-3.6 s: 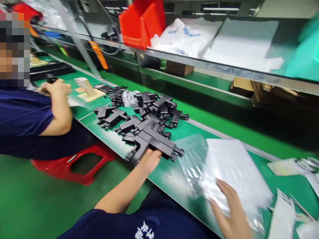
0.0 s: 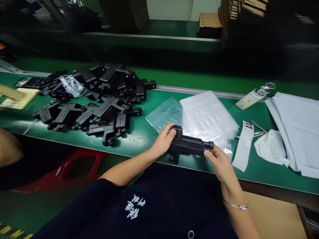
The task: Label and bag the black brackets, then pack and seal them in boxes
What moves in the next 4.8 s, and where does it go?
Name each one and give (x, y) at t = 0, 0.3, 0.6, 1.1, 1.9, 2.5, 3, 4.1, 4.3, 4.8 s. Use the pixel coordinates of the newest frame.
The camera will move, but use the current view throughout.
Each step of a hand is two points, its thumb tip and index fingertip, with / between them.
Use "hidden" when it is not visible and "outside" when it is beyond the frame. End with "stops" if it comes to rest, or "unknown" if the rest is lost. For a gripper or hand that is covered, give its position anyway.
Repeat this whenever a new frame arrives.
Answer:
black bracket: (188, 144) (187, 143) (186, 141) (185, 137) (205, 149) (196, 146) (184, 143) (173, 131) stops
white label backing strip: (243, 146) (243, 146) (243, 146) (243, 146) (243, 146) (243, 146) (243, 146) (216, 162) (214, 162) (225, 160)
small black sticker label: hidden hidden hidden hidden hidden hidden hidden (231, 150) (231, 153) (255, 137)
left hand: (175, 128)/(178, 128) (174, 127)/(178, 127) (169, 123)/(176, 126) (169, 117)/(179, 124) (192, 162)/(197, 126) (182, 134)/(189, 139) (182, 124)/(188, 127) (231, 151)/(228, 147) (227, 154)/(228, 151) (225, 157)/(229, 140)
right hand: (204, 150)/(201, 145) (206, 148)/(204, 145) (210, 149)/(203, 143) (201, 152)/(203, 134) (220, 155)/(216, 142) (214, 146)/(209, 146) (197, 155)/(201, 138) (241, 159)/(240, 153) (239, 158)/(236, 155) (241, 150)/(257, 141)

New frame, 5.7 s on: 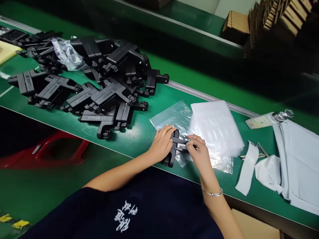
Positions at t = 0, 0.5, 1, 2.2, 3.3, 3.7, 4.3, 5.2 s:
black bracket: (177, 145) (174, 146) (174, 146) (179, 146) (235, 176) (235, 170) (191, 167) (193, 148)
clear plastic bag: (173, 124) (173, 124) (173, 124) (173, 124) (165, 131) (170, 118) (167, 124) (177, 128)
small black sticker label: (182, 146) (181, 150) (181, 149) (182, 148) hidden hidden (193, 165) (194, 148)
left hand: (170, 140)/(176, 129) (170, 143)/(176, 131) (170, 142)/(176, 131) (161, 146)/(166, 139) (183, 166)/(189, 153) (181, 135)/(181, 132) (171, 145)/(178, 140) (171, 150)/(182, 148)
right hand: (187, 143)/(187, 148) (186, 147)/(186, 152) (186, 147)/(186, 152) (189, 155)/(191, 141) (227, 178)/(237, 170) (224, 179)/(232, 168) (196, 171)/(194, 176) (193, 156)/(197, 154)

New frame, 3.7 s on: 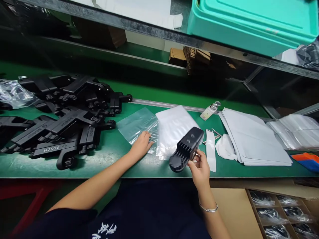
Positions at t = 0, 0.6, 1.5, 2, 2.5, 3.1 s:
black bracket: (187, 149) (160, 160) (161, 146) (144, 152) (149, 156) (141, 154)
clear plastic bag: (139, 128) (135, 133) (143, 133) (135, 154) (149, 158) (144, 161)
small black sticker label: hidden (162, 159) (163, 147) hidden hidden hidden
left hand: (152, 140)/(152, 138) (141, 149)/(148, 144) (138, 152)/(149, 148) (161, 148)/(169, 149) unknown
right hand: (187, 160)/(192, 151) (164, 163)/(166, 170) (163, 153)/(168, 151) (156, 158)/(156, 150) (149, 168)/(146, 160) (184, 150)/(177, 155)

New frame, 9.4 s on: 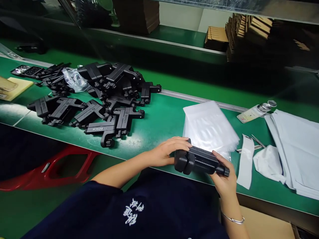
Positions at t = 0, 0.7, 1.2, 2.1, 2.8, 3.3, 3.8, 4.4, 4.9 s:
black bracket: (198, 160) (184, 150) (187, 152) (188, 151) (187, 136) (199, 140) (197, 141) (187, 135) (205, 151)
left hand: (182, 160)/(190, 152) (175, 144)/(177, 137) (177, 144)/(177, 137) (177, 137)/(178, 135) (174, 119)/(176, 120) (185, 131)/(186, 125) (185, 131)/(186, 129) (171, 119)/(179, 126) (200, 155)/(203, 125)
right hand: (207, 167)/(214, 157) (208, 166)/(210, 152) (209, 160)/(206, 155) (210, 158)/(203, 159) (216, 143)/(212, 136) (219, 142)/(211, 146) (217, 144)/(213, 145) (189, 156)/(193, 148) (216, 147)/(199, 143)

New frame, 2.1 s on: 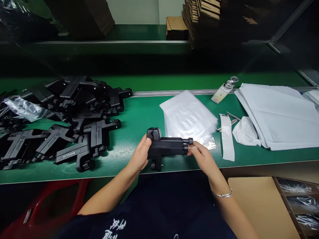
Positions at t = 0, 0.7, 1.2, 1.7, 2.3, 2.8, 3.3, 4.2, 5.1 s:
black bracket: (166, 146) (156, 133) (171, 132) (171, 134) (163, 130) (180, 142) (180, 145) (156, 148) (150, 138)
white label backing strip: (227, 137) (227, 137) (227, 137) (227, 137) (227, 137) (227, 137) (227, 137) (227, 137) (217, 145)
left hand: (151, 136)/(157, 133) (136, 120)/(146, 120) (154, 128)/(159, 121) (157, 128)/(161, 125) (145, 120)/(155, 124) (174, 146)/(173, 117) (168, 156)/(169, 123) (159, 127)/(168, 130) (192, 136)/(190, 134)
right hand: (190, 146)/(186, 148) (188, 130)/(184, 125) (193, 128)/(189, 133) (192, 130)/(191, 132) (169, 150)/(173, 142) (194, 134)/(179, 134) (196, 147)/(194, 133) (160, 162)/(167, 147) (216, 140)/(215, 141)

